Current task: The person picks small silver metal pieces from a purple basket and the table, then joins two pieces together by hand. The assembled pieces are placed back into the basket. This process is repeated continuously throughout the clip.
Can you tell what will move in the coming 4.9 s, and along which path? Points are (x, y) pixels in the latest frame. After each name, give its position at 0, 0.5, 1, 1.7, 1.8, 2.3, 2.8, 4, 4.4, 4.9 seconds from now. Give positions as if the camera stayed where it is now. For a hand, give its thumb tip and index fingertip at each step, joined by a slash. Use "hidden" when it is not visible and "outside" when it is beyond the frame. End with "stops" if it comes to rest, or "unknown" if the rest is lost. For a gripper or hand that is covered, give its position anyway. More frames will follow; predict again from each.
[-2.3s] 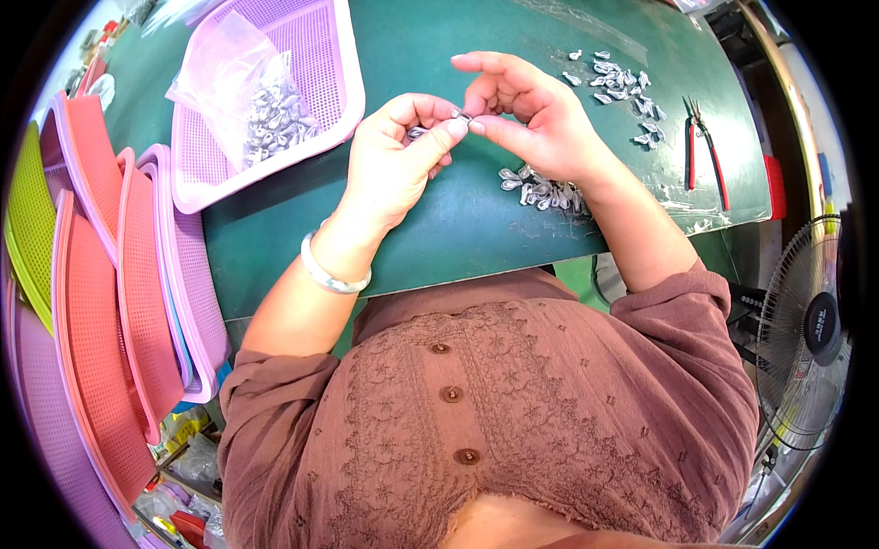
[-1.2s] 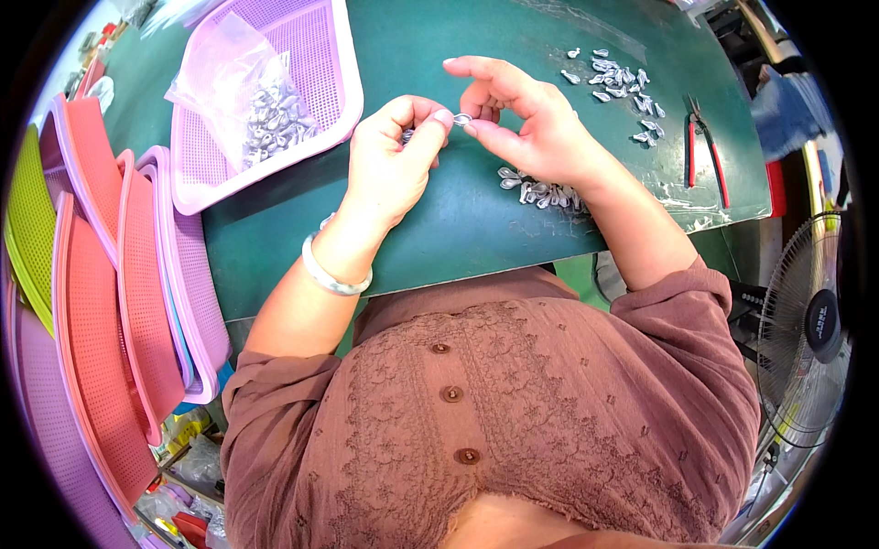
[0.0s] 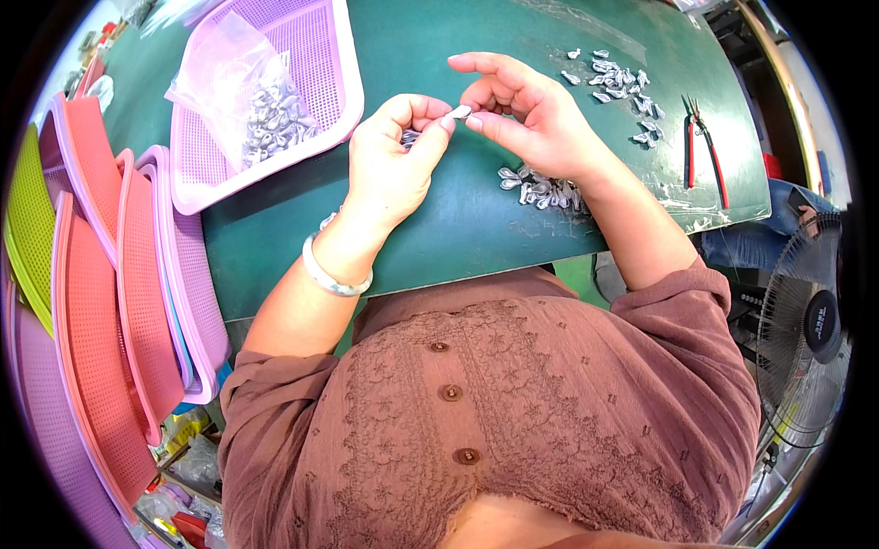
handful of silver metal pieces: (409, 137) (415, 139) (422, 144) (433, 152) (432, 152) (434, 153) (439, 164) (419, 141) (418, 142) (409, 137)
small silver metal clasp: (508, 173) (508, 173) (508, 173) (508, 173) (508, 173) (497, 150) (468, 125) stops
left hand: (450, 121)/(450, 114) (454, 127)/(451, 117) (452, 126)/(456, 125) (443, 120)/(449, 131) (445, 121)/(451, 128) (447, 122)/(452, 127) (459, 128)/(468, 134) (467, 135)/(456, 127) (459, 129)/(455, 126) (444, 119)/(453, 127)
right hand: (474, 121)/(454, 68) (477, 121)/(455, 69) (485, 127)/(456, 84) (504, 150)/(463, 118) (501, 143)/(465, 111) (507, 154)/(468, 123) (484, 131)/(459, 86) (476, 131)/(449, 77) stops

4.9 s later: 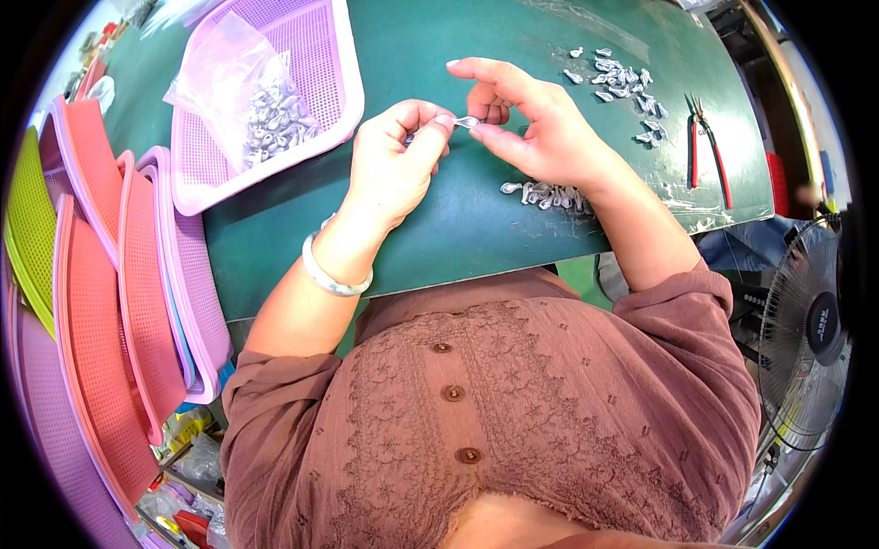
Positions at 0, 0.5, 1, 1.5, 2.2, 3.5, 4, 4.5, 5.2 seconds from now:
handful of silver metal pieces: (411, 137) (410, 135) (409, 132) (418, 138) (430, 147) (422, 140) stops
small silver metal clasp: (466, 122) (458, 113) (463, 116) (463, 116) (445, 120) hidden hidden hidden hidden
left hand: (446, 119)/(455, 127) (442, 109)/(451, 124) (448, 116)/(457, 111) (446, 115)/(458, 109) (434, 107)/(452, 120) (467, 131)/(464, 124) stops
right hand: (481, 130)/(456, 74) (481, 125)/(459, 67) (478, 122)/(460, 64) (483, 120)/(462, 59) (532, 150)/(495, 108) (484, 122)/(464, 80) (485, 122)/(458, 75) unknown

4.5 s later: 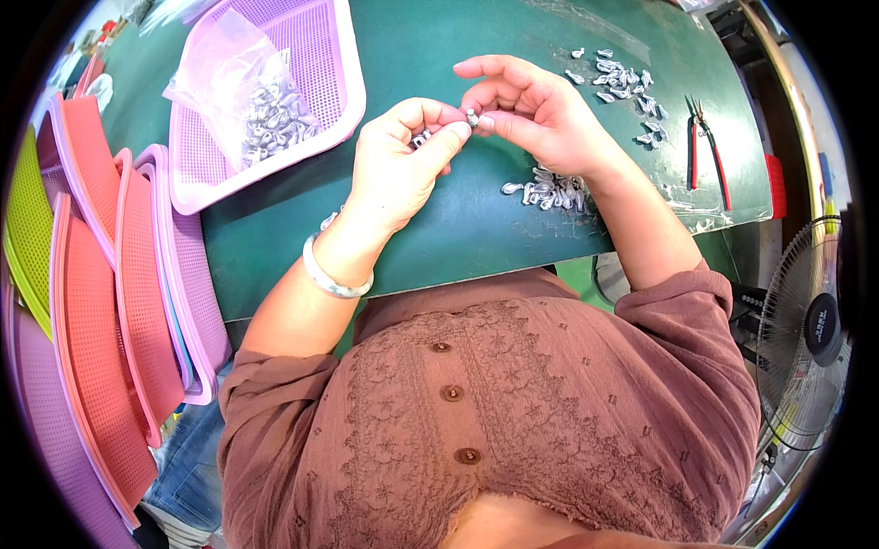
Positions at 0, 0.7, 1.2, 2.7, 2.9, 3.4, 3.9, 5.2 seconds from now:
handful of silver metal pieces: (420, 139) (422, 138) (421, 141) (417, 137) (418, 137) (421, 142) (425, 147) (436, 165)
small silver metal clasp: (472, 118) (473, 118) (473, 123) (471, 120) (470, 121) (464, 115) (441, 139) hidden
small silver metal clasp: (511, 188) (511, 188) (511, 188) (511, 188) (511, 188) (511, 188) hidden (475, 121)
left hand: (467, 127)/(463, 125) (467, 127)/(467, 124) (470, 128)/(465, 130) (465, 124)/(461, 117) (464, 124)/(461, 115) (451, 120)/(454, 118) (431, 117)/(445, 112) (458, 124)/(471, 135)

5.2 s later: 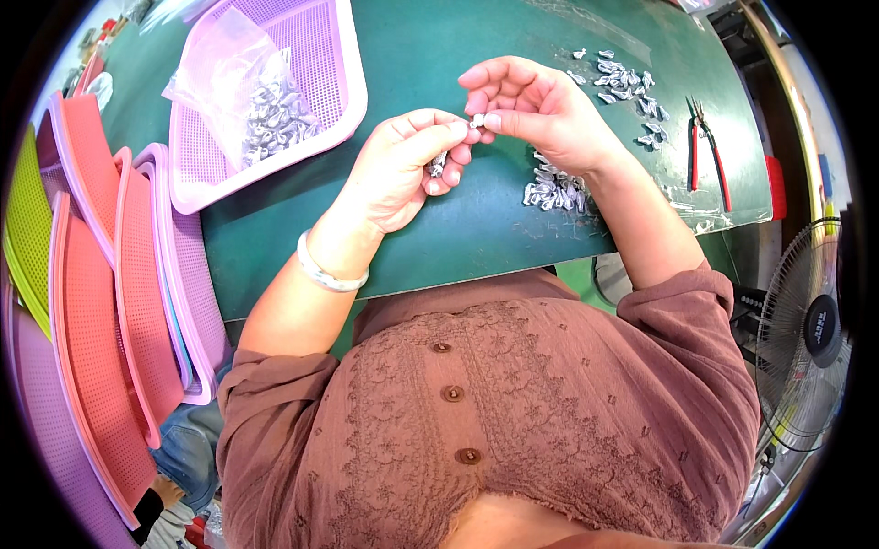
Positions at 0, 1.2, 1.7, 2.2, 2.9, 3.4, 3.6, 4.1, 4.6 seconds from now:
handful of silver metal pieces: (437, 165) (419, 135) (434, 163) (435, 154) (285, 102) hidden hidden hidden hidden
small silver metal clasp: (477, 121) (474, 117) (468, 122) (449, 125) hidden hidden hidden hidden hidden
small silver metal clasp: hidden hidden hidden hidden hidden hidden (505, 118) (482, 107) (480, 108)
left hand: (459, 124)/(472, 135) (465, 123)/(458, 123) (457, 120)/(465, 122) (447, 123)/(463, 123) (316, 31)/(338, 17) (208, 29)/(215, 30) outside (465, 119)/(466, 113) (477, 122)/(473, 122)
right hand: (487, 118)/(466, 85) (486, 124)/(469, 62) (480, 126)/(465, 64) (522, 150)/(493, 106) (519, 145)/(509, 134) (509, 120)/(496, 115) (513, 122)/(484, 109) (495, 112)/(474, 82) (490, 109)/(468, 77)

